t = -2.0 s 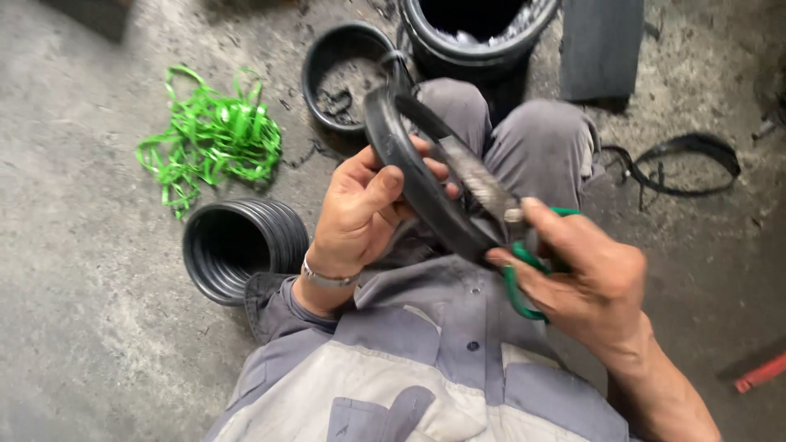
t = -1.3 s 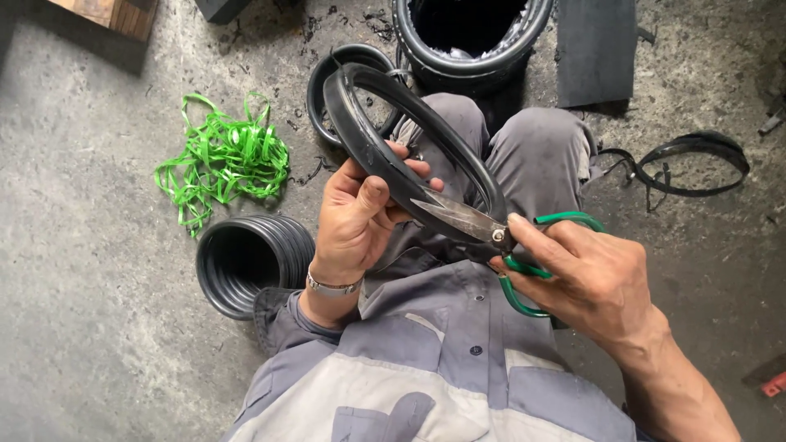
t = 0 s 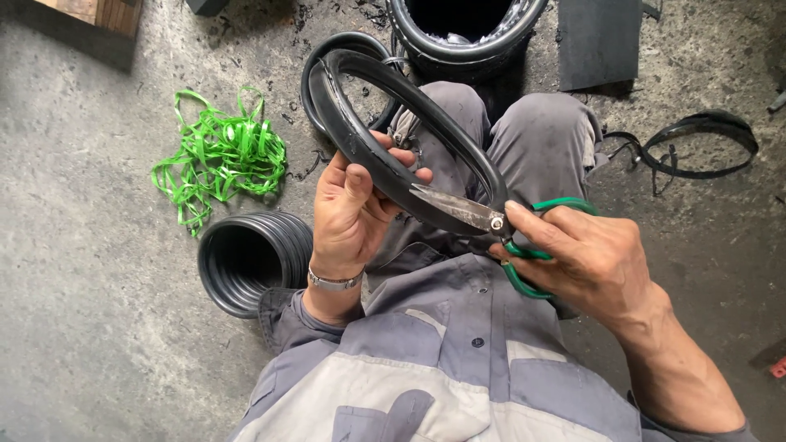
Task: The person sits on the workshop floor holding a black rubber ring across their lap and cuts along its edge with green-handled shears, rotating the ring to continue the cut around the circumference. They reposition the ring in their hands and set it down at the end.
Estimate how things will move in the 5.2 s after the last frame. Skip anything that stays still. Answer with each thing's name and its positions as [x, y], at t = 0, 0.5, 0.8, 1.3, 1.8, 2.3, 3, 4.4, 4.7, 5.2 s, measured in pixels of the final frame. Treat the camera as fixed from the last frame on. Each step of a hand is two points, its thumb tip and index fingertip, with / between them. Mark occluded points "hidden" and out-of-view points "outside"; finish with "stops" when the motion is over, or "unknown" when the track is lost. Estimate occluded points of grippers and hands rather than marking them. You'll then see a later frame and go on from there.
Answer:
black rubber ring: [408, 142] [408, 140] [411, 141] [432, 152] [441, 149] [444, 148] [451, 144] [455, 160] [420, 164] [397, 173]
green-handled shears: [499, 223] [505, 224] [508, 224] [535, 233] [534, 233] [537, 230] [554, 229] [545, 210] [532, 213] [466, 243]
left hand: [350, 169]/[380, 140] [348, 163]/[377, 135] [353, 167]/[384, 143] [408, 182]/[427, 150] [422, 192]/[441, 160] [449, 201]/[462, 165] [455, 197]/[460, 158] [478, 240]/[480, 192] [411, 209]/[405, 168] [338, 194]/[392, 169]
right hand: [501, 254]/[508, 204] [501, 259]/[514, 204] [509, 251]/[518, 203] [531, 267]/[547, 215] [535, 272]/[548, 215] [539, 270]/[552, 212] [541, 270]/[570, 210] [519, 246]/[542, 197] [505, 247]/[531, 190] [447, 278]/[463, 222]

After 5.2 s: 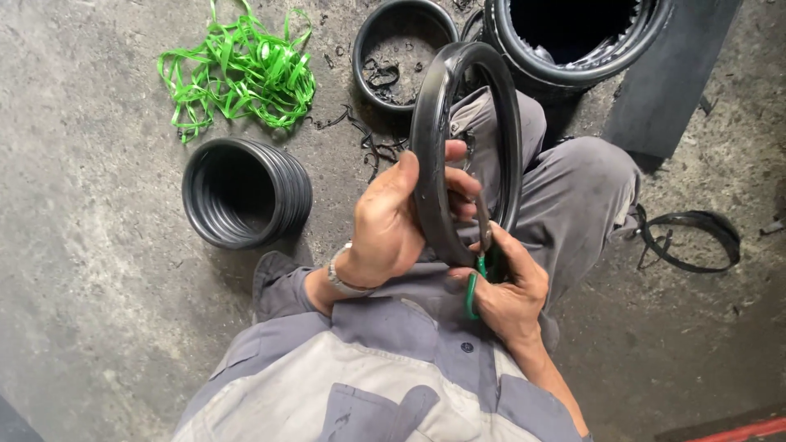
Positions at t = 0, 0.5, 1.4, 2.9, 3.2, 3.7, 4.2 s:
black rubber ring: [465, 153] [461, 157] [500, 158] [479, 154] [481, 154] [481, 152] [487, 159]
green-handled shears: [484, 246] [479, 246] [523, 212] [540, 273] [542, 274] [552, 274] [556, 280]
left hand: [399, 151]/[457, 147] [432, 197]/[444, 173] [463, 190]/[515, 199] [437, 178]/[464, 151] [440, 183]/[469, 154] [440, 174]/[464, 148] [443, 182]/[468, 156]
right hand: [451, 272]/[490, 224] [447, 276]/[483, 230] [479, 261]/[544, 191] [525, 301]/[558, 255] [531, 302]/[560, 256] [530, 303]/[573, 250] [536, 313]/[577, 254]

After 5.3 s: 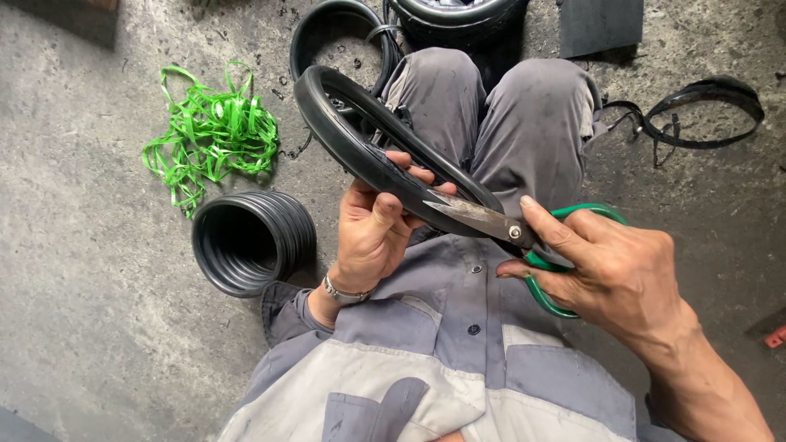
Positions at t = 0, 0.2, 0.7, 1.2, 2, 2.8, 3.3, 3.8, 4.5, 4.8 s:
black rubber ring: [397, 151] [400, 150] [405, 150] [411, 151] [416, 156] [424, 155] [432, 161] [393, 176] [379, 177] [397, 169]
green-handled shears: [516, 232] [519, 233] [524, 235] [537, 211] [530, 240] [528, 236] [529, 233] [569, 182] [498, 246] [497, 245]
left hand: [384, 195]/[403, 158] [394, 202]/[412, 162] [417, 212]/[428, 169] [430, 215]/[438, 166] [437, 220]/[445, 176] [463, 224]/[468, 182] [494, 241]/[499, 200] [423, 246]/[400, 164] [321, 192]/[364, 160] [341, 194]/[381, 162]
right hand: [508, 279]/[523, 200] [516, 281]/[530, 204] [523, 265]/[535, 205] [525, 250]/[553, 177] [524, 286]/[541, 209] [534, 273]/[544, 206] [529, 273]/[544, 205] [541, 220]/[578, 157] [504, 290]/[504, 230] [505, 287]/[504, 229]

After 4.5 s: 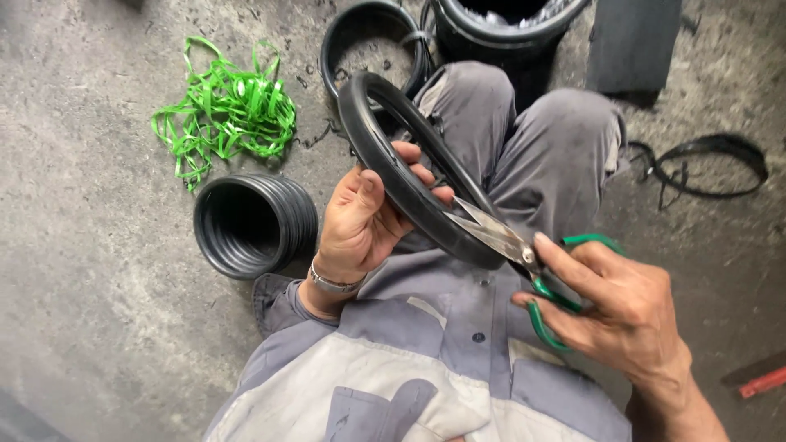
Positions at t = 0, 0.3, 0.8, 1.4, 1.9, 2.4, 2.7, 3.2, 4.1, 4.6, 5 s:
black rubber ring: [422, 169] [440, 164] [447, 163] [447, 162] [459, 169] [461, 170] [463, 171] [462, 175] [383, 176] [400, 164] [409, 162]
green-handled shears: [527, 255] [528, 253] [531, 258] [553, 267] [545, 263] [544, 261] [542, 258] [535, 246] [475, 262] stops
left hand: [363, 175]/[408, 150] [382, 180]/[424, 155] [401, 192]/[438, 166] [404, 189]/[440, 164] [451, 221]/[479, 191] [466, 227]/[492, 197] [475, 232]/[500, 205] [494, 251]/[509, 227] [311, 159]/[366, 135] [333, 184]/[388, 149] [346, 187]/[397, 156]
right hand: [524, 300]/[537, 240] [529, 296]/[541, 238] [538, 299]/[540, 244] [553, 306]/[567, 248] [545, 301]/[559, 245] [545, 301]/[556, 246] [541, 297]/[554, 242] [533, 287]/[547, 231] [472, 296]/[478, 242] [481, 301]/[483, 250] [480, 298]/[484, 249]

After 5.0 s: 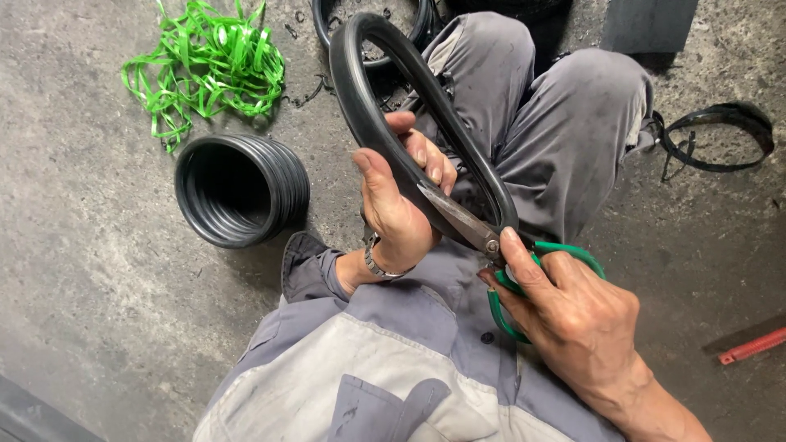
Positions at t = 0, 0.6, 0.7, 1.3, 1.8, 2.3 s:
black rubber ring: [424, 133] [426, 133] [426, 132] [438, 141] [356, 141] [356, 128]
green-handled shears: [493, 247] [503, 261] [502, 258] [468, 234] [652, 178] [662, 174]
left hand: [351, 160]/[409, 124] [346, 159]/[406, 126] [347, 162]/[408, 129] [374, 184]/[426, 144] [290, 136]/[298, 129] [288, 132]/[289, 120]
right hand: [493, 284]/[504, 234] [495, 302]/[515, 244] [495, 300]/[514, 242] [464, 278]/[481, 219] [619, 185]/[678, 141] [627, 178]/[675, 146]

